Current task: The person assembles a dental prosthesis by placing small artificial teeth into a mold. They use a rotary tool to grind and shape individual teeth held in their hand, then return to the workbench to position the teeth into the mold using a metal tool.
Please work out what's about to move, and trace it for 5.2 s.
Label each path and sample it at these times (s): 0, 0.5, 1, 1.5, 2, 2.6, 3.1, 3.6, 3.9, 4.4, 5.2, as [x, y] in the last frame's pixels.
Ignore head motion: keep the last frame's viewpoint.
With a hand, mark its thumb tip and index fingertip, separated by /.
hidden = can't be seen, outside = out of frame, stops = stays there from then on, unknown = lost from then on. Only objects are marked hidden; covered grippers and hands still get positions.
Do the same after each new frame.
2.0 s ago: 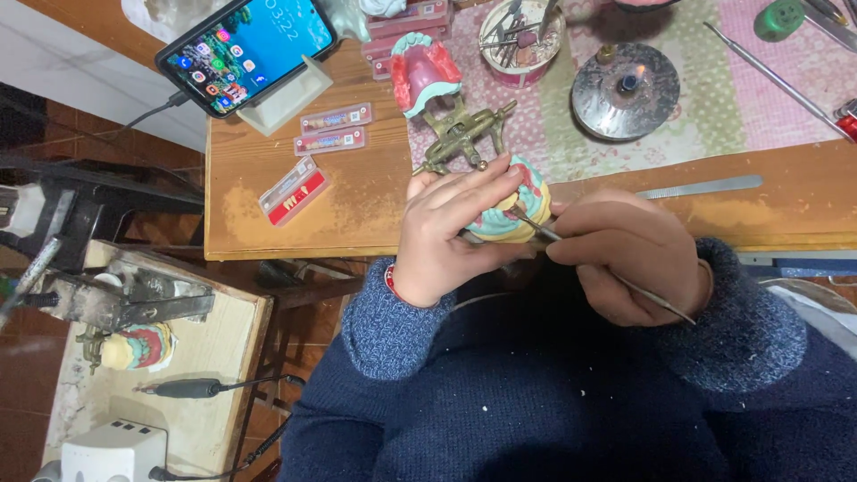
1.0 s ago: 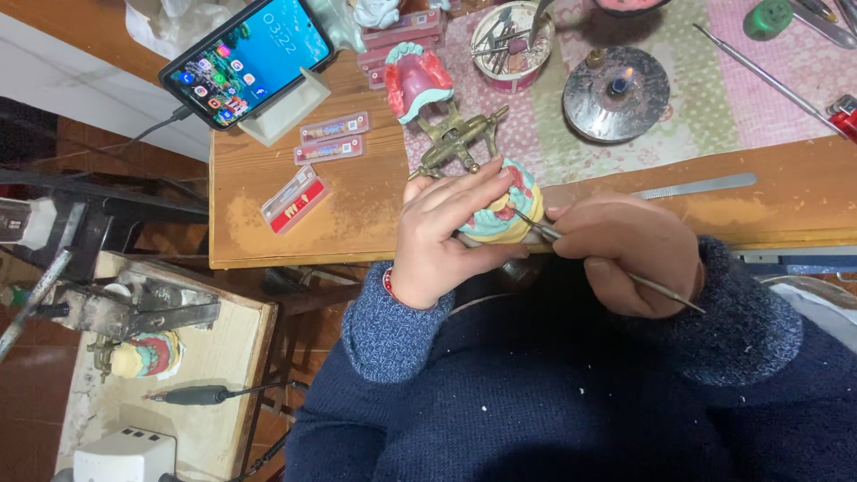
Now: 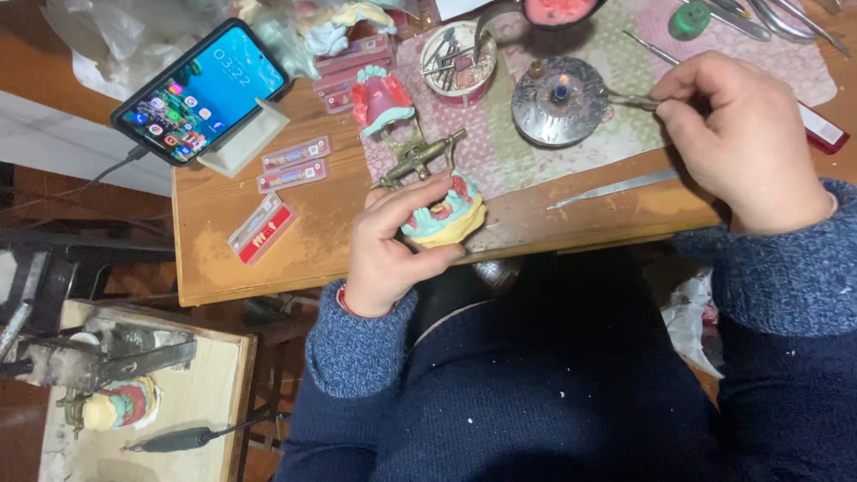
brass articulator with dental molds: [420, 161] [415, 163] [404, 172] [395, 175] [392, 174] [397, 172] [402, 169] [406, 163] stops
small artificial tooth: [550, 208] [525, 188] [476, 193] [426, 215] hidden hidden hidden [438, 214] [438, 213] [439, 214] [448, 212]
left hand: [459, 255]/[445, 184] [455, 255]/[446, 191] [455, 258]/[444, 193] [454, 260]/[435, 201] [454, 261]/[439, 203] [456, 260]/[437, 203] [457, 258]/[437, 197] stops
right hand: [669, 103]/[670, 98] [534, 187]/[535, 174] [486, 182]/[495, 173] [432, 211]/[433, 201] [425, 223]/[438, 212] [437, 219]/[439, 208] [440, 208]/[435, 202] [454, 222]/[438, 207] [455, 225]/[447, 219] [452, 225]/[447, 222] [456, 226]/[443, 213]

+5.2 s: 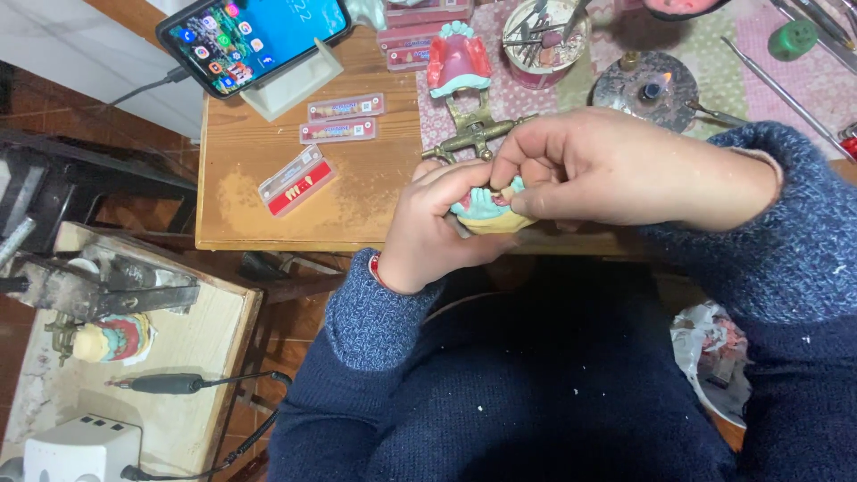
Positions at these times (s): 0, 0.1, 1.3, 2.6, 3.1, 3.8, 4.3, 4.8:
brass articulator with dental molds: [475, 137] [474, 136] [494, 122] [483, 120] [476, 125] [465, 141] stops
translucent plastic bottle: hidden hidden outside [721, 166] hidden hidden hidden hidden
left hand: [509, 242]/[499, 174] [508, 244]/[501, 173] [525, 223]/[517, 142] [518, 227]/[502, 130] [510, 228]/[486, 127] [250, 219]/[246, 212] [292, 206]/[271, 198] [296, 202]/[275, 193]
right hand: [518, 210]/[503, 194] [527, 212]/[503, 184] outside [688, 213]/[728, 143] unknown

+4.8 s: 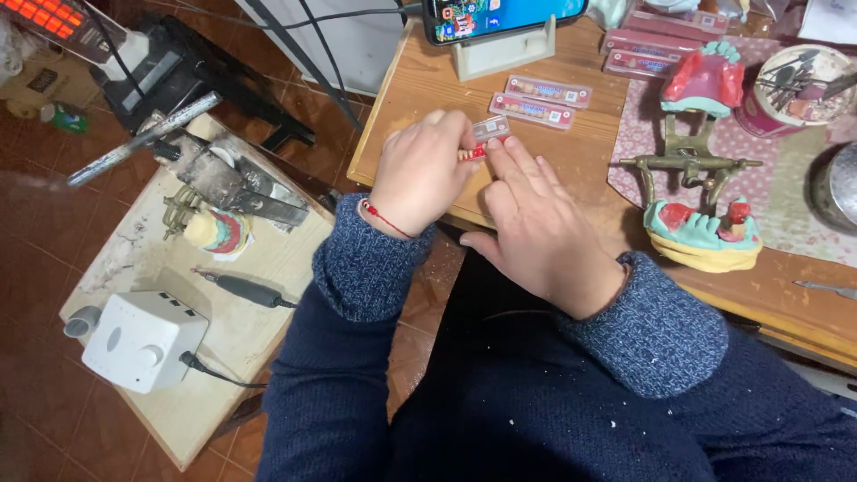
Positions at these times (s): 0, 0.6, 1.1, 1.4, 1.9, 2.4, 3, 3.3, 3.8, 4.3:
small artificial tooth: hidden [473, 147] [475, 146] [474, 148] [473, 152] [489, 246] [352, 347] hidden hidden hidden
rotary grinding handpiece: [242, 288] [242, 288] [242, 288] [242, 288] [242, 288] [242, 288] [242, 288] [260, 285] [274, 253] [303, 285]
left hand: [476, 161]/[463, 144] [474, 156]/[463, 141] [471, 155]/[465, 144] [468, 157]/[462, 147] [468, 160]/[459, 148] [478, 261]/[466, 254] [337, 378]/[332, 366] [224, 335]/[227, 333] [216, 322]/[214, 311] [221, 310]/[216, 293]
right hand: [469, 243]/[494, 200] [468, 243]/[491, 199] [470, 241]/[492, 195] [467, 242]/[490, 192] [462, 244]/[488, 194] [497, 241]/[484, 234] [372, 328]/[380, 339] [283, 322]/[274, 302] [251, 296]/[238, 279] [271, 343]/[255, 324]

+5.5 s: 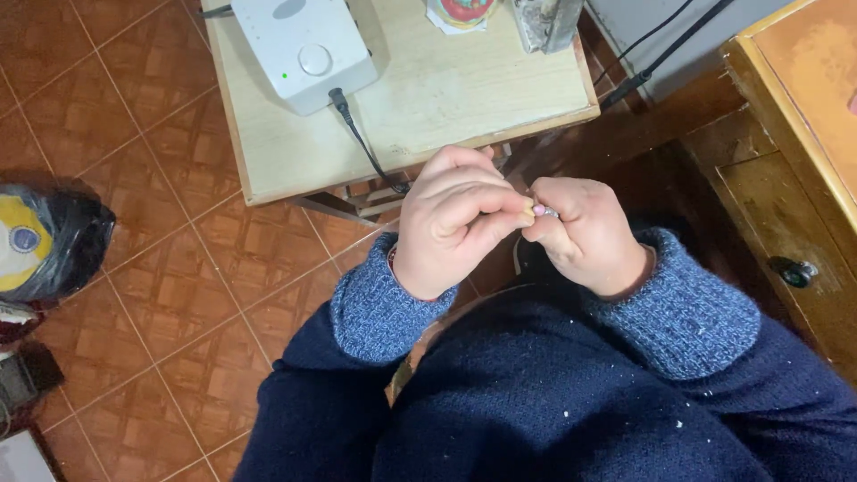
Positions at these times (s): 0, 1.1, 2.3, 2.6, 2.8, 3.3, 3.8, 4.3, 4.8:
right hand: [519, 230]/[544, 221] [506, 222]/[541, 212] [512, 218]/[537, 221] [514, 215]/[530, 220] [513, 213]/[532, 219] [514, 224]/[548, 217] [512, 229]/[542, 219] [512, 223]/[543, 218] [520, 224]/[547, 218]

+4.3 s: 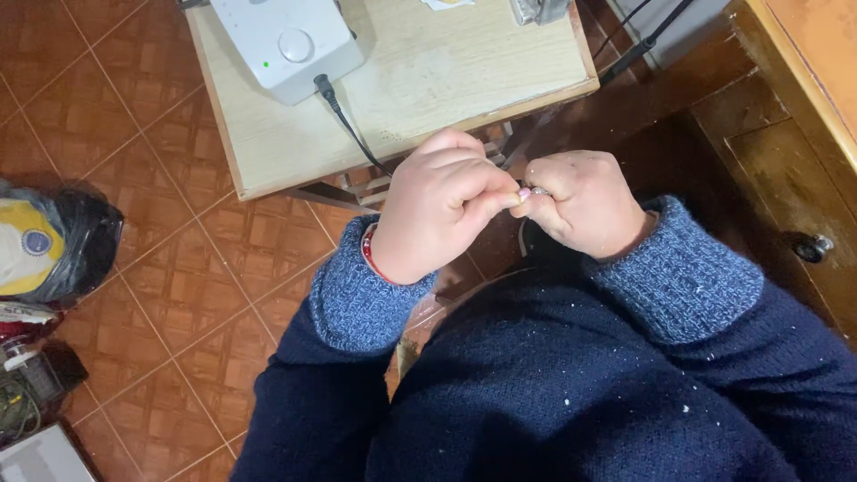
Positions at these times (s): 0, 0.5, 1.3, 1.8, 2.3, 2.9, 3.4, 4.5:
small artificial tooth: [517, 195] [527, 194] [523, 194] [523, 184] [528, 188] [521, 195] [526, 201] [540, 225]
rotary grinding handpiece: [540, 198] [546, 196] [544, 198] [582, 175] [569, 187] [571, 194] [579, 192] [571, 212]
left hand: [518, 196]/[507, 194] [522, 196]/[515, 188] [523, 194]/[517, 190] [512, 189]/[506, 178] [515, 193]/[522, 179] [522, 203]/[514, 184] [523, 208]/[528, 188] [540, 225]/[543, 205]
right hand: [506, 204]/[539, 197] [514, 204]/[544, 197] [510, 194]/[528, 200] [538, 182]/[530, 180] [534, 186]/[527, 194] [538, 205]/[526, 201] [532, 202]/[532, 209] [541, 218]/[565, 221]

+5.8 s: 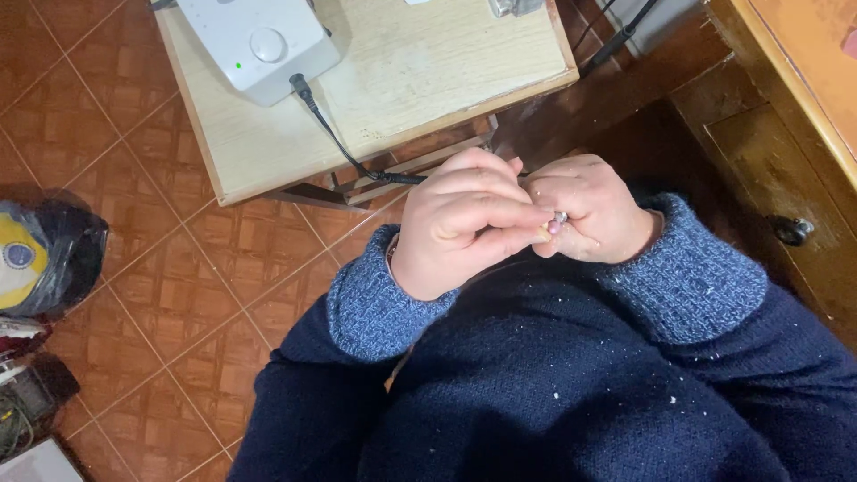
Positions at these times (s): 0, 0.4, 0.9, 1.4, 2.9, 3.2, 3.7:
small artificial tooth: [545, 232] [550, 232] [548, 227] [548, 230] [544, 240] [542, 239] [530, 194]
rotary grinding handpiece: [561, 218] [563, 215] [561, 212] [561, 216] [557, 225] [558, 223] [583, 188]
left hand: [539, 236]/[542, 223] [544, 236]/[554, 218] [543, 234]/[552, 212] [542, 234]/[545, 216] [548, 245]/[544, 229] [545, 243]/[545, 226] [524, 200]/[532, 184]
right hand: [526, 243]/[550, 228] [526, 244]/[551, 225] [530, 244]/[543, 220] [530, 238]/[552, 226] [532, 261]/[522, 227] [531, 256]/[552, 226] [536, 195]/[532, 197]

